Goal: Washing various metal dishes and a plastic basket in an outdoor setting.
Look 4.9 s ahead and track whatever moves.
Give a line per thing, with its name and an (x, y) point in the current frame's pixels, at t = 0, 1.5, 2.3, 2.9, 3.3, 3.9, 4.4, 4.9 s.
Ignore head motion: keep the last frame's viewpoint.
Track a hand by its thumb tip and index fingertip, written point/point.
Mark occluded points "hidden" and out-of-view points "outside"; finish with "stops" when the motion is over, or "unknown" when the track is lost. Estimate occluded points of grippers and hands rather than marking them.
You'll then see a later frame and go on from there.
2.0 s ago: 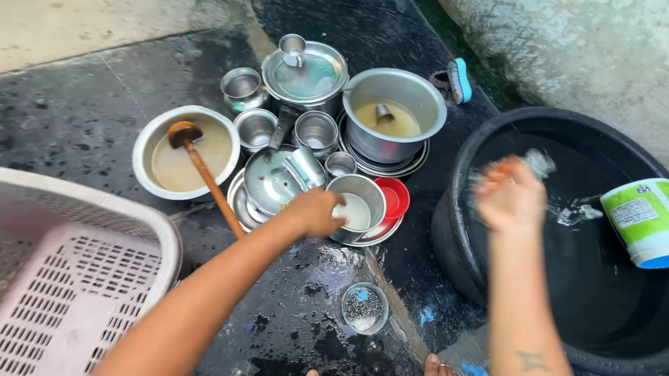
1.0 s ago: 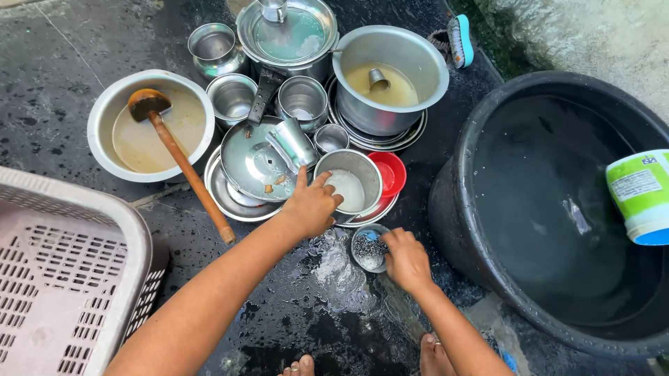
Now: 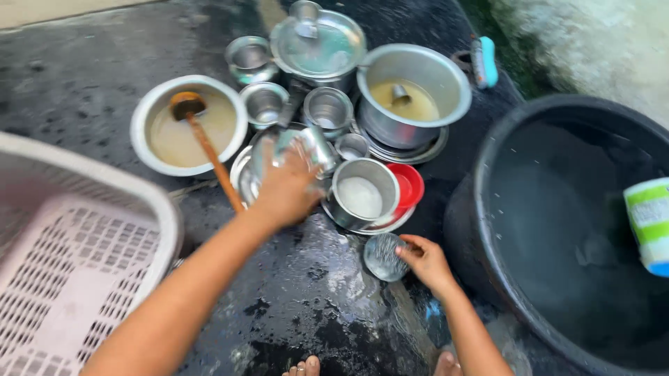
pink plastic basket: (68, 266) outside outside outside outside outside outside outside
left hand: (312, 197)/(318, 166) (147, 360)/(125, 362) outside outside outside outside outside outside
right hand: (399, 249)/(402, 240) (558, 172)/(542, 168) (649, 79)/(635, 74) (641, 58)/(609, 45) (566, 207)/(553, 199) (571, 199)/(554, 193) (558, 40)/(509, 35) (526, 157)/(507, 148)

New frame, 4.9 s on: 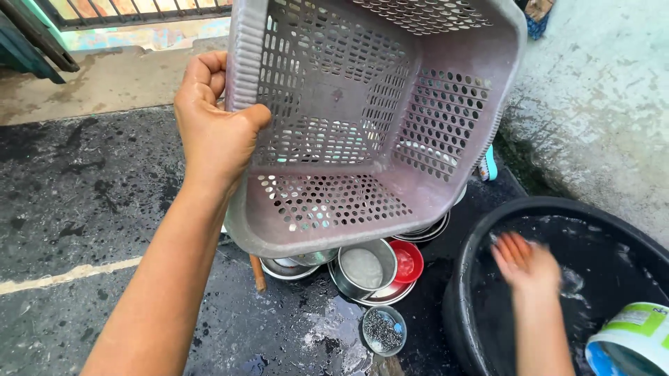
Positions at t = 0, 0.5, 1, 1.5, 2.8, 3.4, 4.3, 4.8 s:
pink plastic basket: (361, 117) (364, 118) (367, 123) (372, 121) (386, 97) (318, 69) (44, 196) (74, 325)
left hand: (263, 108)/(240, 60) (264, 103)/(241, 56) (275, 105)/(252, 56) (282, 108)/(262, 60) (245, 110)/(225, 57) (115, 91)/(86, 79) unknown
right hand: (531, 243)/(513, 233) (556, 268)/(542, 261) (582, 89)/(556, 85) (566, 287)/(550, 270) (473, 174)/(471, 171) (471, 136)/(466, 135) (203, 90)/(205, 61) (180, 227)/(196, 192)

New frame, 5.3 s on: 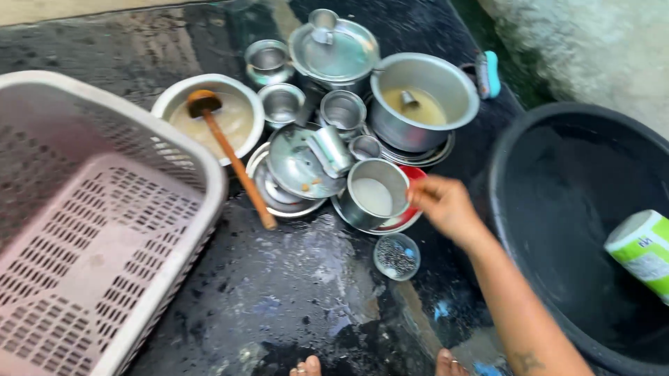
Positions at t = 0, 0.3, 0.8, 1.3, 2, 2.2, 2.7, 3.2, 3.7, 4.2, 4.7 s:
straight-sided steel pot: (375, 193) (375, 193) (375, 193) (375, 193) (375, 193) (375, 193) (375, 193) (375, 193) (375, 193) (374, 196) (392, 201)
small round soap container: (397, 257) (397, 257) (402, 256) (403, 250) (423, 254) stops
steel wool scrubber: (394, 256) (389, 256) (436, 242) (463, 293) stops
grey-blue scrub pad: hidden hidden (393, 262) (391, 253) (416, 250) (417, 229) (421, 210) (424, 190) (430, 211) (410, 242) (396, 265)
left hand: (75, 173)/(79, 164) (314, 234)/(319, 228) (383, 269)/(382, 240) (370, 274)/(368, 248) (369, 277)/(370, 253) (363, 267)/(367, 253) (366, 239)/(349, 215) (362, 240)/(346, 214) (367, 233)/(363, 209) (364, 223)/(366, 225) (393, 207)/(395, 189)
right hand: (410, 197)/(407, 189) (393, 264)/(395, 248) (430, 247)/(431, 234) (386, 272)/(384, 262) (430, 236)/(414, 232) (426, 216)/(411, 205) (361, 213)/(357, 211) (428, 170)/(409, 167) (447, 180)/(436, 191) (401, 248)/(401, 236) (394, 271)/(389, 263)

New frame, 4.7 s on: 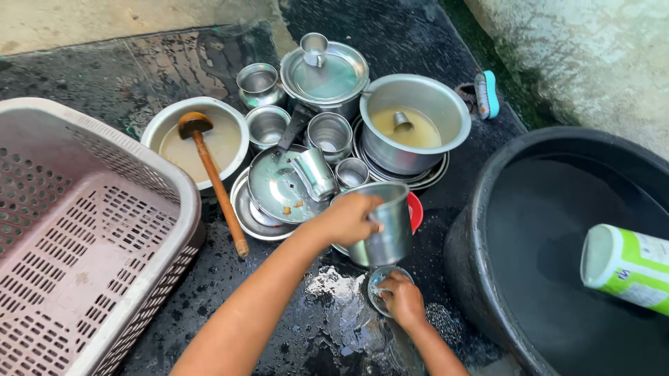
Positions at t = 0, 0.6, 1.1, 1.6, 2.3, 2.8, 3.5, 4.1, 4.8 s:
straight-sided steel pot: (376, 223) (347, 113) (331, 182) (364, 276) (377, 241) (380, 243) (374, 252) (374, 244) (389, 237)
grey-blue scrub pad: (385, 289) (397, 297) (423, 259) (416, 230) hidden hidden hidden hidden hidden
left hand: (377, 231)/(381, 211) (314, 115)/(320, 111) (303, 179)/(307, 169) (356, 255)/(357, 250) (345, 215)/(369, 222) (345, 229)/(363, 226) (369, 238)/(373, 222) (414, 284)/(393, 239) (397, 267)/(390, 224)
right hand: (385, 295)/(380, 286) (396, 299)/(394, 292) (437, 252)/(422, 245) (435, 208)/(425, 215) (356, 274)/(359, 246) (353, 243)/(360, 226) (361, 221)/(365, 211) (377, 233)/(380, 205) (367, 230)/(367, 202)

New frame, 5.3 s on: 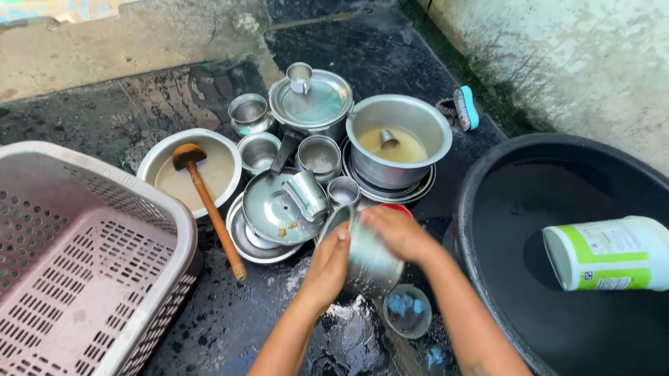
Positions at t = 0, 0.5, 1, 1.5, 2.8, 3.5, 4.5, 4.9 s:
straight-sided steel pot: (362, 252) (365, 243) (365, 254) (371, 251) (324, 264) (331, 267) (324, 279) (324, 284)
left hand: (343, 226)/(358, 220) (335, 217)/(359, 234) (329, 227)/(356, 233) (327, 224)/(342, 228) (335, 261)/(335, 257) (324, 300)/(321, 264) (335, 267)/(338, 253) (336, 264)/(338, 251)
right hand: (363, 232)/(362, 210) (343, 284)/(347, 245) (348, 305)/(339, 273) (402, 222)/(378, 207) (370, 257)/(343, 268) (330, 279)/(326, 268) (310, 328)/(308, 287) (349, 280)/(337, 265)

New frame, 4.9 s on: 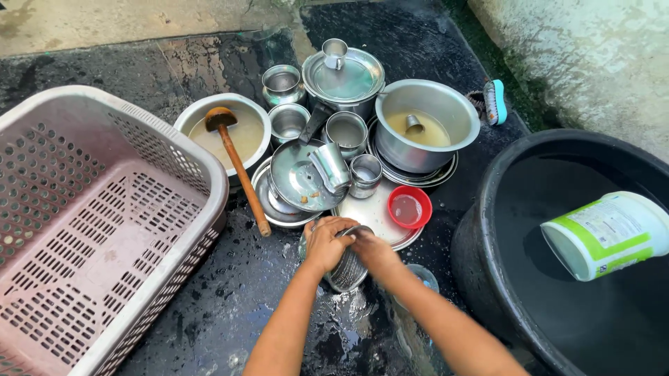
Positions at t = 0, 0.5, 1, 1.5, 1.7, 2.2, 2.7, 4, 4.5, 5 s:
left hand: (354, 239)/(357, 227) (355, 254)/(362, 235) (354, 251)/(358, 228) (349, 247)/(357, 226) (350, 248)/(360, 228) (348, 247)/(357, 228) (353, 252)/(364, 234) (348, 247)/(355, 227) (352, 243)/(357, 228) (352, 240)/(355, 227)
right hand: (362, 259)/(351, 243) (349, 296)/(338, 271) (336, 287)/(330, 277) (332, 294)/(331, 268) (367, 282)/(354, 264) (332, 333)/(318, 299) (345, 295)/(337, 272) (362, 263)/(350, 241) (335, 270)/(334, 265) (329, 247)/(328, 243)

